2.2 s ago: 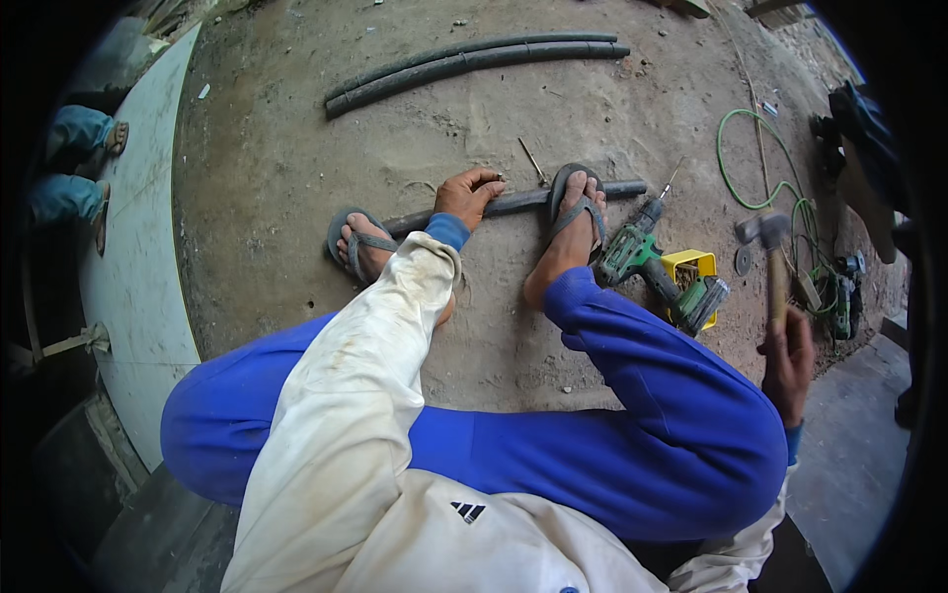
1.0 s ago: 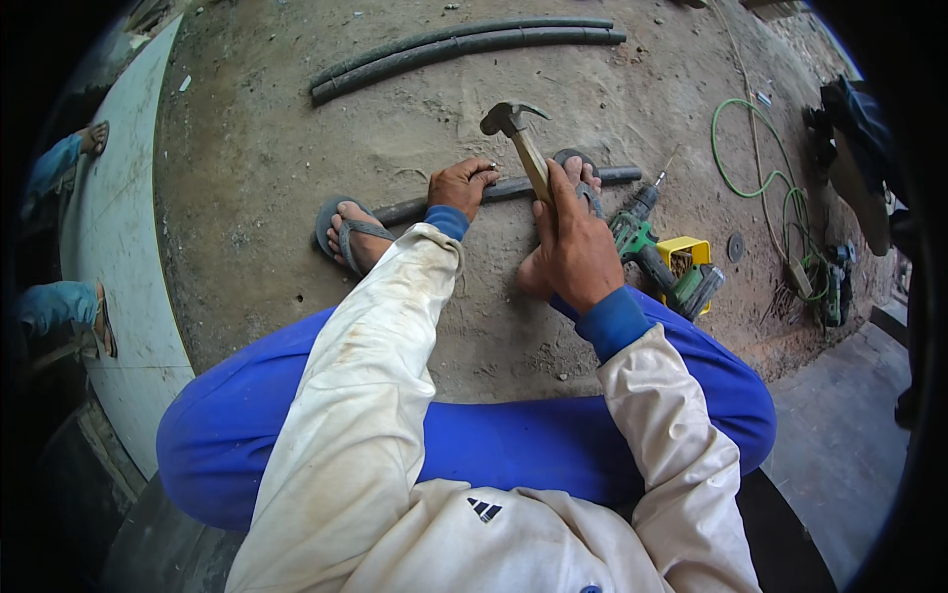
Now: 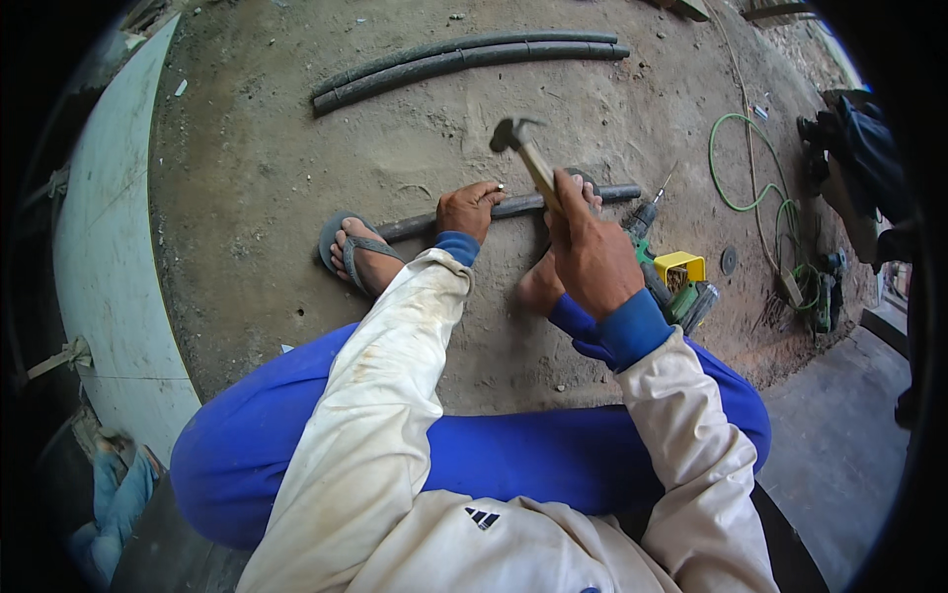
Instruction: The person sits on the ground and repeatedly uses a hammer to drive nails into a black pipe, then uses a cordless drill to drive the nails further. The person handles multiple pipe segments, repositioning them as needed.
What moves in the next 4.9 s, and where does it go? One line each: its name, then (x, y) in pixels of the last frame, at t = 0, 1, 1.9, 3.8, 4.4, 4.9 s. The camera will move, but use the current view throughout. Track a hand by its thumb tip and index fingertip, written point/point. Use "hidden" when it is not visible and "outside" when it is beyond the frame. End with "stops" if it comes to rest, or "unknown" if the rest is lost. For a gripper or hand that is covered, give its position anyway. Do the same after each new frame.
claw hammer with wooden handle: (535, 165) (555, 188) (556, 184) (634, 173) stops
green cordless drill: (646, 255) (646, 255) (646, 255) (693, 300) (627, 324) (626, 319)
left hand: (502, 195)/(495, 186) (498, 199)/(495, 189) (495, 195)/(493, 188) (554, 220)/(600, 226) (532, 253)/(555, 243) (533, 245)/(544, 244)
right hand: (556, 220)/(567, 177) (554, 254)/(558, 208) (560, 229)/(569, 197) (722, 357)/(715, 283) (637, 336)/(621, 288) (628, 329)/(616, 285)

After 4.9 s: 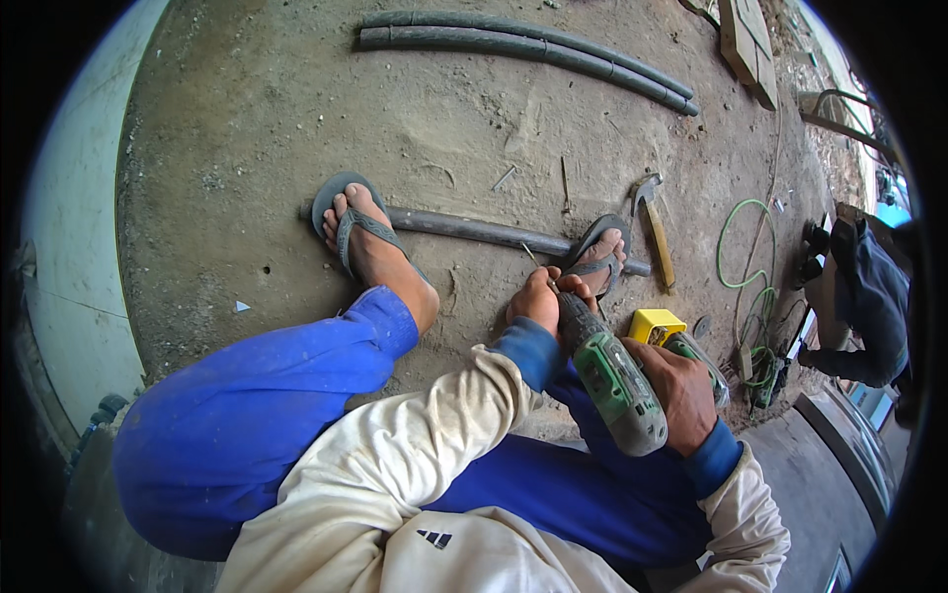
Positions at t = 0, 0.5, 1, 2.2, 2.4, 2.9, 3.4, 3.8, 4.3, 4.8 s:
green cordless drill: (615, 374) (620, 370) (620, 364) (616, 371) (616, 374) (605, 382) (598, 384) (601, 383) stops
left hand: (541, 268)/(551, 270) (545, 267)/(552, 269) (548, 266)/(554, 268) (583, 264)/(591, 292) (583, 265)/(589, 289) (569, 269)/(580, 296) (553, 268)/(579, 296) (549, 265)/(579, 295) stops
right hand: (622, 392)/(624, 347) (625, 389)/(624, 338) (613, 387)/(614, 314) (617, 382)/(614, 320) (617, 383)/(613, 318) (612, 382)/(609, 316) (610, 381)/(605, 332) (606, 382)/(606, 316) stops

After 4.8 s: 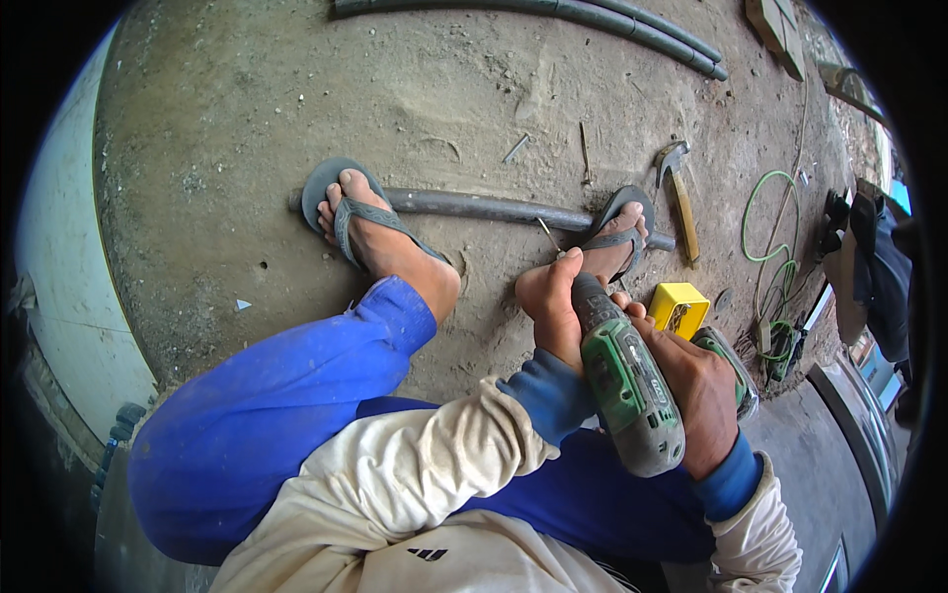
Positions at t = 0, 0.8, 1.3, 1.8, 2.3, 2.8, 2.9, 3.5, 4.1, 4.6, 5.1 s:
green cordless drill: (628, 372) (624, 367) (622, 350) (629, 322) (642, 274) (644, 246) (644, 244) (636, 212) (620, 207) (637, 186) (625, 232)
black pipe segment: (489, 208) (489, 208) (489, 208) (489, 208) (511, 212) (511, 200) (514, 201) (515, 202) (517, 197) (525, 192) (503, 186)
left hand: (567, 250)/(600, 286) (563, 248)/(596, 281) (547, 239)/(586, 266) (540, 220)/(628, 224) (505, 197)/(495, 177) (492, 199)/(498, 174) (494, 202)/(498, 176) (495, 200)/(499, 179) (492, 198)/(502, 173) (495, 193)/(495, 175) (491, 193)/(488, 165)
right hand: (628, 384)/(631, 320) (619, 388)/(628, 317) (630, 368)/(625, 289) (625, 357)/(622, 293) (645, 321)/(650, 291) (639, 293)/(637, 250) (636, 291)/(632, 243) (639, 263)/(629, 225) (632, 259)/(621, 225) (632, 252)/(635, 224) (630, 281)/(628, 247)

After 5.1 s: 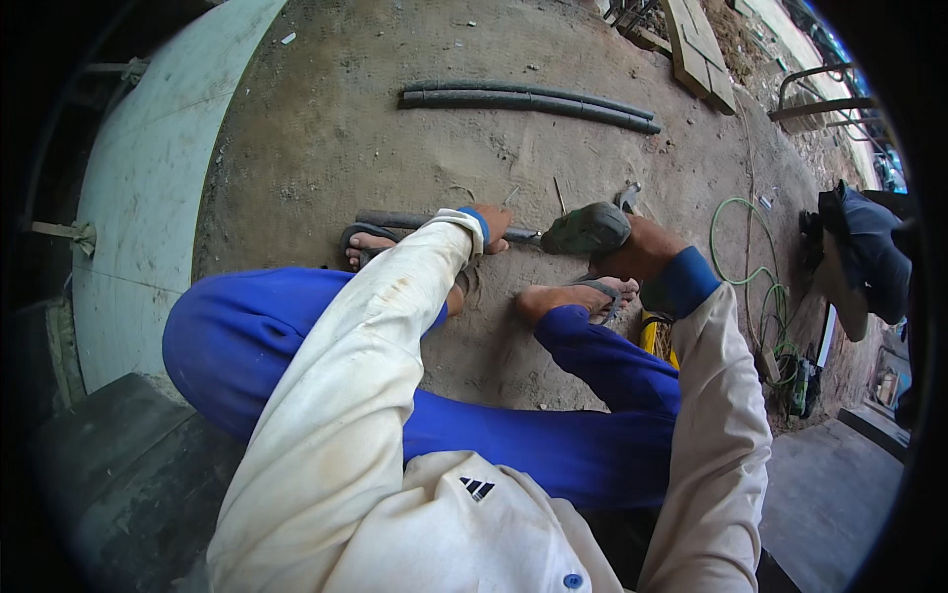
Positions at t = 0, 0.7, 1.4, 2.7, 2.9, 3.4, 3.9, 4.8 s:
green cordless drill: (587, 231) (710, 313) (603, 307) (606, 313) (616, 312) (626, 316) (634, 325) (555, 272)
black pipe segment: (507, 233) (528, 241) (481, 103) (514, 164) (518, 169) outside (484, 130) (614, 142)
left hand: (500, 243)/(497, 225) (494, 255)/(488, 237) (489, 132)/(486, 96) outside outside outside outside (465, 119)/(481, 133)
right hand: (598, 266)/(594, 246) (703, 337)/(707, 319) (576, 340)/(586, 307) (561, 336)/(568, 306) (570, 335)/(575, 308) (583, 334)/(592, 302) (591, 352)/(601, 313) (573, 277)/(560, 242)

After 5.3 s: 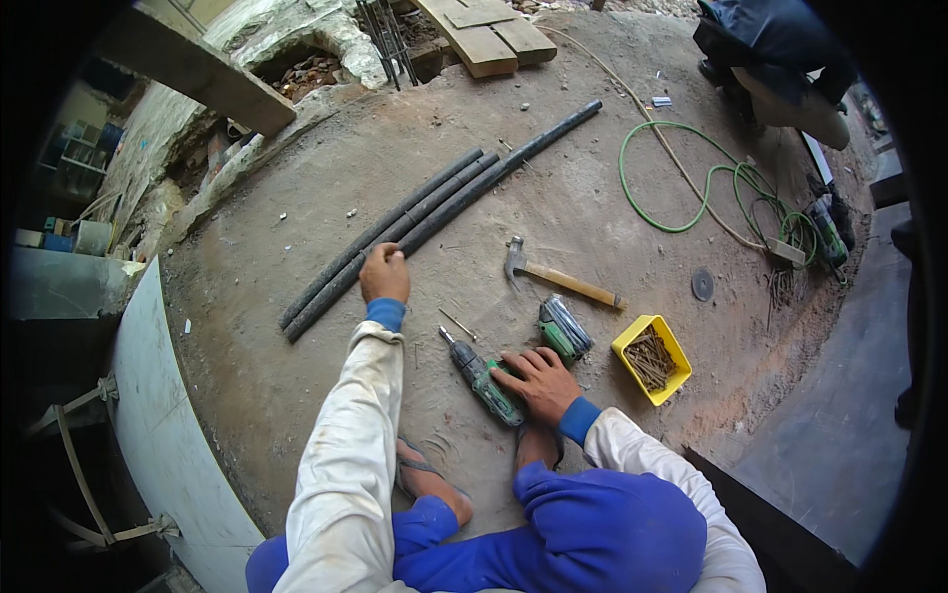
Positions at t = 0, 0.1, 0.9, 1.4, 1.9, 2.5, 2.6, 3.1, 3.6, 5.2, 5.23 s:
claw hammer with wooden handle: (561, 279) (561, 279) (561, 279) (561, 279) (561, 279) (561, 279) (561, 279) (532, 243) (666, 330) (477, 372) (477, 373)
green cordless drill: (501, 382) (502, 384) (501, 376) (512, 376) (616, 341) (618, 252) stops
black pipe segment: (390, 237) (389, 239) (393, 289) (422, 349) (472, 370) (454, 377) stops
small metal nail: hidden hidden hidden hidden hidden hidden hidden (453, 377) (434, 345) hidden hidden
left hand: (406, 258)/(396, 247) (376, 270)/(366, 249) (368, 363)/(352, 354) (409, 385)/(393, 370) (451, 388)/(438, 376) (425, 355)/(416, 355) (433, 354)/(429, 349) (457, 379)/(454, 375) (435, 348)/(431, 343) (461, 356)/(457, 348) (462, 358)/(458, 349)
right hand: (523, 384)/(494, 369) (536, 398)/(517, 375) (576, 391)/(579, 382) (539, 377)/(518, 351) (630, 373)/(640, 321) (636, 266)/(627, 231) (612, 264)/(602, 235) (545, 251)/(552, 239) (684, 315)/(670, 290) (518, 395)/(500, 359) (519, 395)/(501, 359)

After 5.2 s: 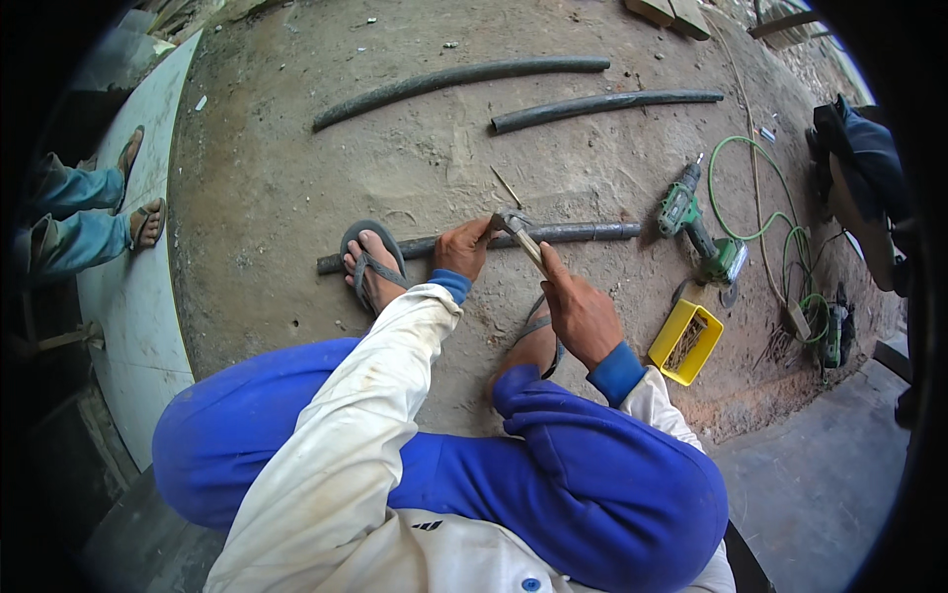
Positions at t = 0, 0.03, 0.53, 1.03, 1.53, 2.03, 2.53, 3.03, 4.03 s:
claw hammer with wooden handle: (529, 243) (528, 243) (648, 270) (509, 251) (513, 253) (521, 251) (517, 250) (535, 220) (534, 254)
right hand: (546, 290)/(548, 244) (547, 290)/(550, 245) (679, 311)/(680, 258) (531, 294)/(544, 255) (535, 296)/(550, 255) (535, 295)/(547, 258) (535, 289)/(547, 249) (543, 288)/(569, 247) (539, 294)/(553, 272)

